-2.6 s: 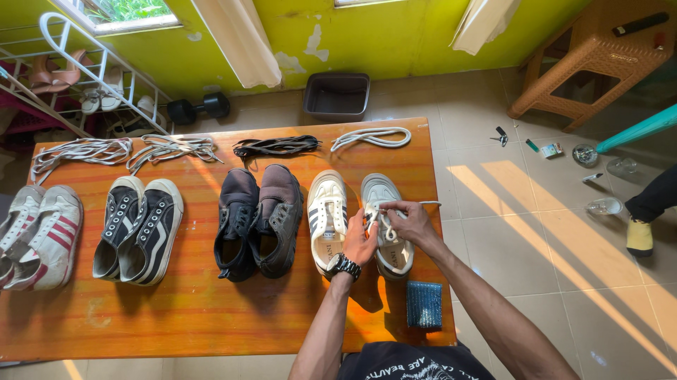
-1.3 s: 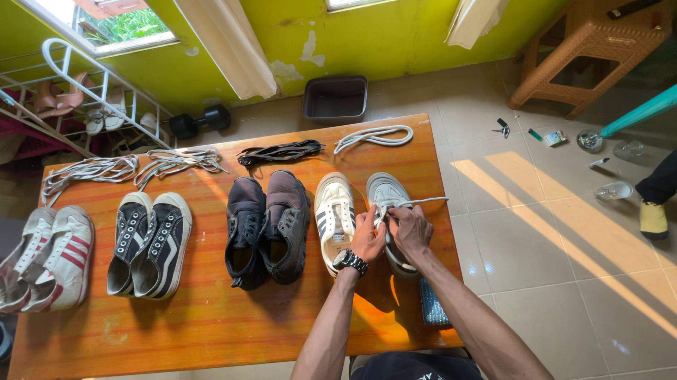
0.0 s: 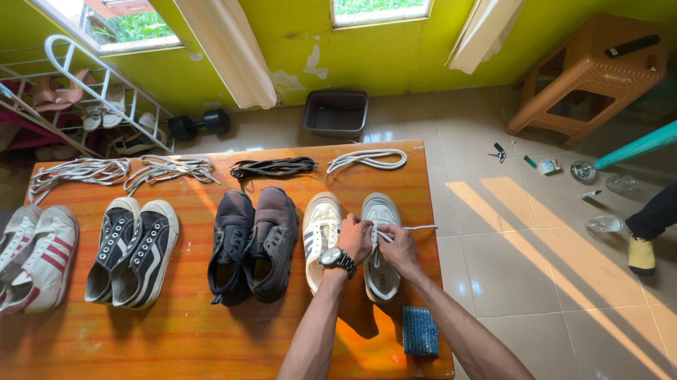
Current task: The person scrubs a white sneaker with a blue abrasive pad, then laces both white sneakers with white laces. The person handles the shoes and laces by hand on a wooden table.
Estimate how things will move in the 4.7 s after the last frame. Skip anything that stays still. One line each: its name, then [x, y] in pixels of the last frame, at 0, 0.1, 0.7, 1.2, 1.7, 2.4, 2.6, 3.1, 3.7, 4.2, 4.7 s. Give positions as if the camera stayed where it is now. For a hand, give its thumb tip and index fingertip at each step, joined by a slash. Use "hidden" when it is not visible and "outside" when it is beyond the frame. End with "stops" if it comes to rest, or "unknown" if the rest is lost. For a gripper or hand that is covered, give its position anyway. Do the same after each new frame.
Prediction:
white sneaker with navy stripes: [381, 246] [382, 246] [384, 245] [374, 246] [372, 244] [363, 250] stops
white shoelace: [382, 229] [383, 230] [382, 231] [359, 225] [360, 223] [354, 227] [349, 228] [345, 228] [346, 228] [348, 223] [357, 227]
left hand: [370, 227]/[371, 222] [374, 225]/[372, 223] [377, 219]/[374, 214] [332, 216]/[327, 214] [326, 226]/[321, 223] [285, 229]/[285, 228] [275, 235]/[275, 235] [233, 231]/[236, 230] [274, 239]/[266, 222] [359, 247]/[351, 239] [354, 227]/[353, 218]
right hand: [377, 234]/[378, 229] [377, 235]/[379, 228] [375, 242]/[384, 230] [371, 233]/[364, 220] [391, 222]/[386, 205] [381, 226]/[371, 210] [363, 247]/[372, 213] [368, 262]/[373, 211] [370, 256]/[373, 214] [366, 244]/[366, 233] [370, 234]/[372, 225]

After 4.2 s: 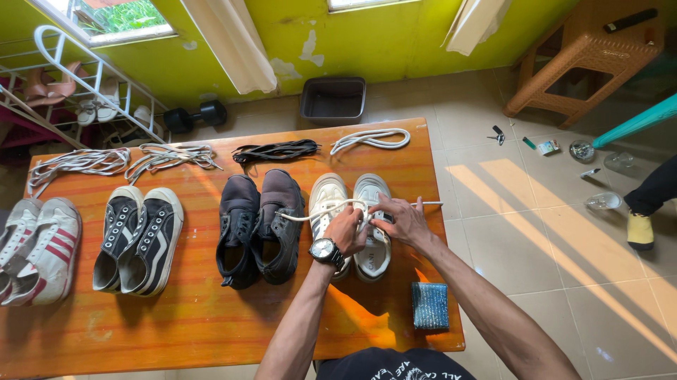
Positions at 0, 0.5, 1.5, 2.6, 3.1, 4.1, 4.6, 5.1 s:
white shoelace: [354, 205] [364, 208] [356, 205] [369, 214] [366, 208] [367, 198] [359, 207] [345, 209]
left hand: [367, 227]/[359, 220] [361, 208]/[360, 199] [309, 204]/[306, 203] [245, 183]/[254, 173] [304, 200]/[300, 186] [359, 204]/[356, 203] [321, 200]/[319, 196] [259, 195]/[276, 167]
right hand: [373, 225]/[373, 215] [376, 215]/[378, 206] [376, 229]/[378, 196] [419, 166]/[416, 154] [392, 183]/[388, 166] [368, 230]/[366, 187] [369, 211]/[377, 183] [366, 201]/[371, 187]

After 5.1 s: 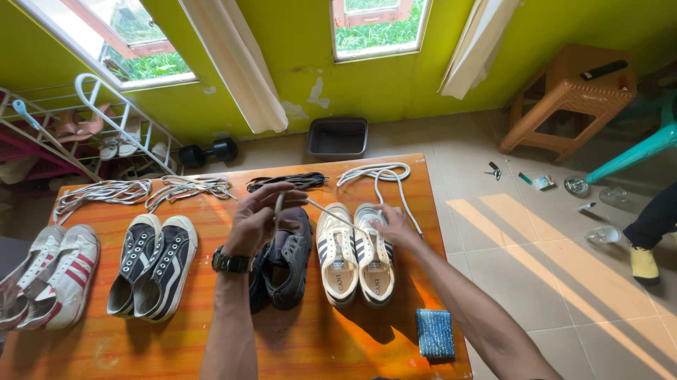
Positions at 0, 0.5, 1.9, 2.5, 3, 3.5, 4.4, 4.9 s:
white shoelace: [354, 225] [354, 226] [354, 223] [357, 221] [360, 217] [368, 221] [366, 225] [372, 230]
left hand: [275, 210]/[291, 185] [294, 185]/[301, 186] [300, 101]/[299, 97] [279, 108]/[254, 82] [350, 223]/[356, 213] [359, 233]/[359, 221] [339, 222]/[330, 206] [359, 226]/[361, 233]
right hand: [371, 223]/[376, 210] [374, 193]/[376, 185] [384, 73]/[370, 69] [408, 66]/[409, 50] [380, 196]/[392, 173] [367, 244]/[368, 212] [378, 225]/[394, 210] [383, 209]/[401, 198]

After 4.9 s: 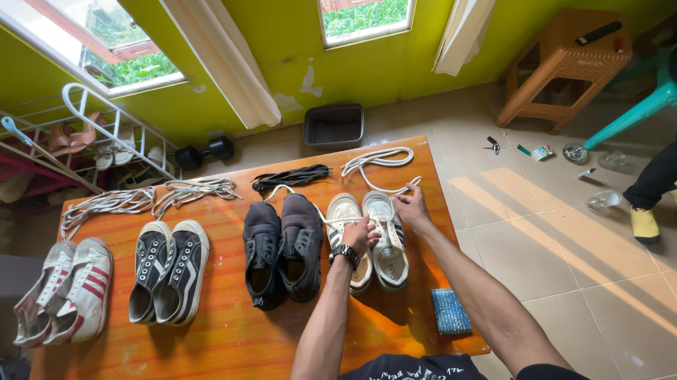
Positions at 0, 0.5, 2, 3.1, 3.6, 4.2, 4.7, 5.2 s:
white shoelace: [380, 218] [382, 212] [385, 219] [388, 219] [389, 221] [386, 222] [379, 221] [357, 234]
left hand: [367, 215]/[368, 221] [383, 211]/[385, 214] [385, 236]/[382, 225] [382, 230]/[385, 223] [390, 234]/[389, 226] [386, 227]/[383, 226] [367, 224]/[364, 224] [252, 262]/[254, 263]
right hand: [390, 196]/[407, 184] [399, 197]/[409, 183] [407, 203]/[399, 195] [396, 225]/[397, 222] [394, 227]/[393, 226] [396, 230]/[398, 221] [394, 233]/[388, 219] [394, 232]/[387, 219]

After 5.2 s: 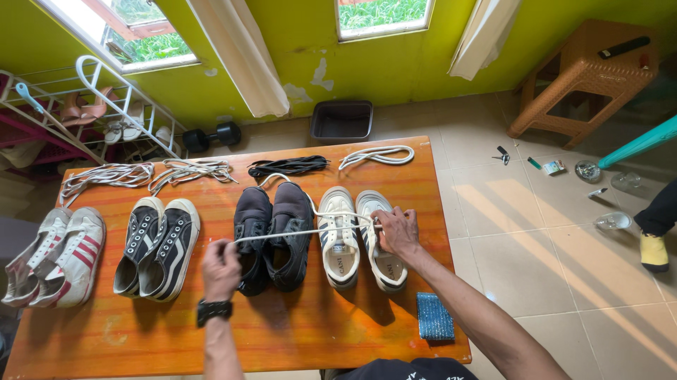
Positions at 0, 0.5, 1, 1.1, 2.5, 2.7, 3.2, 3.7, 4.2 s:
white shoelace: [338, 227] [329, 233] [330, 229] [330, 227] [349, 223] [349, 223] [360, 225] stops
left hand: [232, 243]/[234, 244] [196, 273]/[195, 273] [202, 274]/[200, 274] [211, 267]/[205, 264] [335, 239]/[335, 231] [342, 247]/[333, 247] [362, 232]/[349, 218] [355, 232]/[353, 231] [353, 228]/[349, 232]
right hand: [379, 230]/[373, 216] [380, 230]/[374, 211] [379, 230]/[377, 210] [379, 229]/[380, 209] [390, 228]/[391, 211] [385, 227]/[389, 211] stops

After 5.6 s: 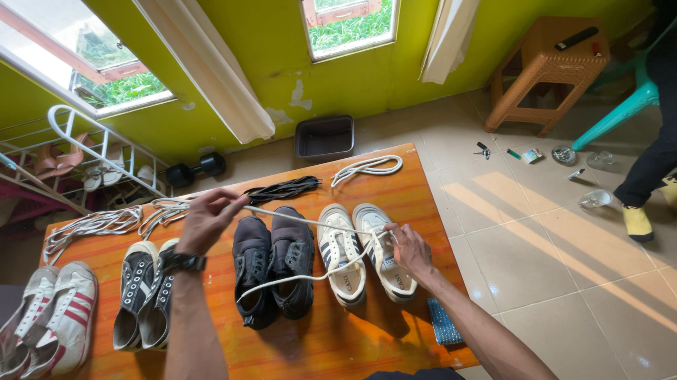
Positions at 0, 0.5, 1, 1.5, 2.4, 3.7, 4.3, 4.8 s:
left hand: [242, 202]/[242, 201] [159, 239]/[169, 219] [249, 222]/[254, 216] [362, 227]/[364, 223] [382, 240]/[378, 237] [382, 236]/[379, 228] [382, 237]/[379, 227] [382, 247]/[378, 224]
right hand: [393, 240]/[387, 228] [392, 239]/[387, 228] [390, 240]/[395, 226] [393, 239]/[395, 235] [394, 237]/[393, 232] [395, 231]/[391, 235] [388, 232]/[391, 229] [402, 222]/[403, 222]

